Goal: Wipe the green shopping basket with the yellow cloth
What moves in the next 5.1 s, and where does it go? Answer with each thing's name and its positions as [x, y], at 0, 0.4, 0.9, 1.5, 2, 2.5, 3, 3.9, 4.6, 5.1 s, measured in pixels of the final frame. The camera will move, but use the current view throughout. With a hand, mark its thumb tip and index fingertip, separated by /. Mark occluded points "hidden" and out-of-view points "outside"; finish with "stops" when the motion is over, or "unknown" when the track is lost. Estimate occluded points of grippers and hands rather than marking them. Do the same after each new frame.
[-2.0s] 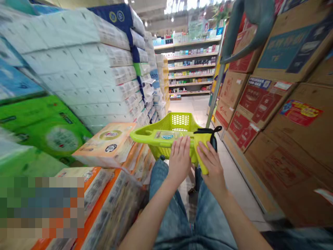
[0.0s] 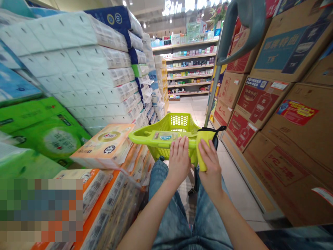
green shopping basket cart: [174, 135] [173, 135] [173, 135] [173, 135] [173, 135] [173, 134] [173, 134] [174, 135] [178, 127] [190, 119]
yellow cloth with dark trim: [206, 145] [213, 144] [204, 146] [212, 145] [202, 147] [196, 149] [207, 147] [211, 136] [197, 121] [181, 118]
left hand: [186, 153]/[187, 138] [186, 154]/[188, 138] [186, 154]/[187, 138] [186, 153]/[187, 138] [186, 154]/[187, 138] [186, 153]/[187, 138] [186, 154]/[187, 138] [185, 153]/[188, 138] [180, 128]/[180, 122] [170, 115]/[170, 116]
right hand: [203, 161]/[198, 143] [212, 158]/[209, 141] [204, 162]/[198, 146] [210, 160]/[207, 143] [202, 163]/[196, 147] [195, 165]/[188, 151] [201, 162]/[199, 145] [214, 146]/[207, 133] [198, 127]/[193, 123] [180, 127]/[174, 118]

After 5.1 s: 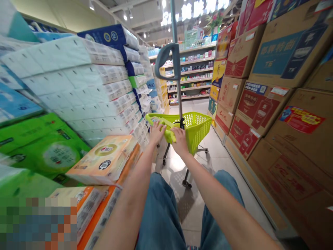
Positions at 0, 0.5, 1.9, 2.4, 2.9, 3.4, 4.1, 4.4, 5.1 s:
green shopping basket cart: [186, 131] [191, 145] [193, 146] [189, 145] stops
yellow cloth with dark trim: [176, 131] [204, 143] [205, 147] [197, 85] [143, 97] [146, 96] [154, 136] [146, 108] [151, 126]
left hand: [165, 126]/[166, 128] [146, 135]/[151, 133] [160, 151]/[159, 142] [160, 149]/[171, 144] stops
right hand: [175, 140]/[169, 130] [209, 151]/[203, 140] [206, 150]/[201, 145] [199, 90]/[196, 76] [162, 113]/[145, 114] [164, 110]/[148, 111] [164, 133]/[158, 137] [162, 122]/[146, 123] [167, 128]/[157, 135]

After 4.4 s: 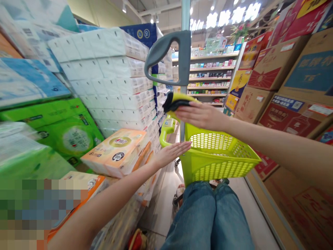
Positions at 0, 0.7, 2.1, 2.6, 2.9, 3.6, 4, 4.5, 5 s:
yellow cloth with dark trim: [178, 105] [178, 125] [178, 136] [176, 137] [173, 86] [174, 136] [175, 98] [175, 103] [177, 115]
right hand: [191, 122]/[177, 121] [194, 130]/[183, 135] [191, 144]/[182, 145] [188, 142]/[179, 142] [190, 103]/[174, 101] [187, 142]/[177, 144] [189, 117]/[174, 116] [189, 122]/[174, 121] [190, 126]/[177, 128]

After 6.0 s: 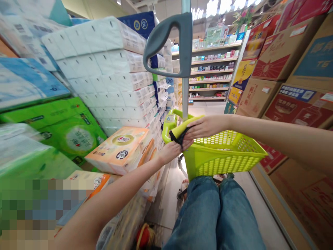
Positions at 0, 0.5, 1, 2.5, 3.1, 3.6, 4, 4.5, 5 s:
yellow cloth with dark trim: [182, 131] [182, 133] [181, 129] [183, 87] [181, 90] [176, 116] [180, 87] [178, 121] [177, 133]
left hand: [178, 147]/[191, 143] [178, 147]/[190, 143] [179, 146]/[191, 142] [179, 146]/[192, 142] [179, 146]/[191, 142] [178, 146]/[191, 143] [178, 146]/[192, 142] [177, 146]/[191, 143] [178, 148]/[180, 144]
right hand: [195, 128]/[182, 134] [195, 136]/[186, 139] [195, 132]/[185, 137] [196, 108]/[182, 108] [193, 115]/[178, 112] [191, 121]/[178, 123] [193, 108]/[177, 107] [191, 126]/[180, 128] [191, 135]/[180, 138]

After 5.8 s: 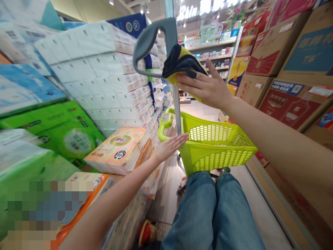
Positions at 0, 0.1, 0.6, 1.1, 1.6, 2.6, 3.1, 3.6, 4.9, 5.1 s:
green shopping basket cart: [209, 144] [209, 144] [208, 141] [212, 143] [205, 140] [198, 140] [198, 140] [200, 143] stops
yellow cloth with dark trim: [181, 66] [198, 80] [215, 145] [222, 152] [215, 150] [210, 150] [186, 144] [224, 156] [193, 149] [222, 156]
left hand: [173, 144]/[186, 139] [174, 144]/[187, 139] [183, 152]/[189, 140] [188, 154]/[191, 141] [181, 151]/[184, 138] [178, 153]/[179, 139] [176, 154]/[178, 140] [176, 160]/[180, 142] stops
right hand: [194, 89]/[179, 84] [202, 103]/[190, 89] [219, 157]/[209, 142] [223, 157]/[216, 147] [217, 158]/[210, 146] [211, 157]/[204, 145] [187, 159]/[182, 140] [226, 175]/[221, 154] [197, 169]/[188, 148] [226, 175]/[218, 155]

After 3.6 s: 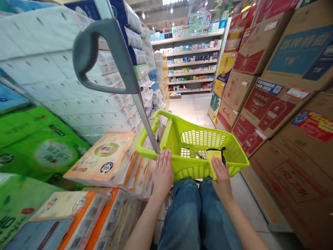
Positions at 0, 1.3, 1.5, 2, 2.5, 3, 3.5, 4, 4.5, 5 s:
yellow cloth with dark trim: [214, 160] [185, 156] [213, 160] [178, 155] [205, 160] [205, 159] [176, 153] [212, 159] [189, 157] [174, 154]
right hand: [217, 177]/[212, 158] [190, 175]/[180, 155] [216, 178]/[209, 158] [182, 174]/[172, 153] [203, 173]/[200, 155] [209, 177]/[201, 157] [176, 172]/[168, 151] [210, 173]/[204, 156] [194, 171]/[185, 151] [176, 171]/[172, 151]

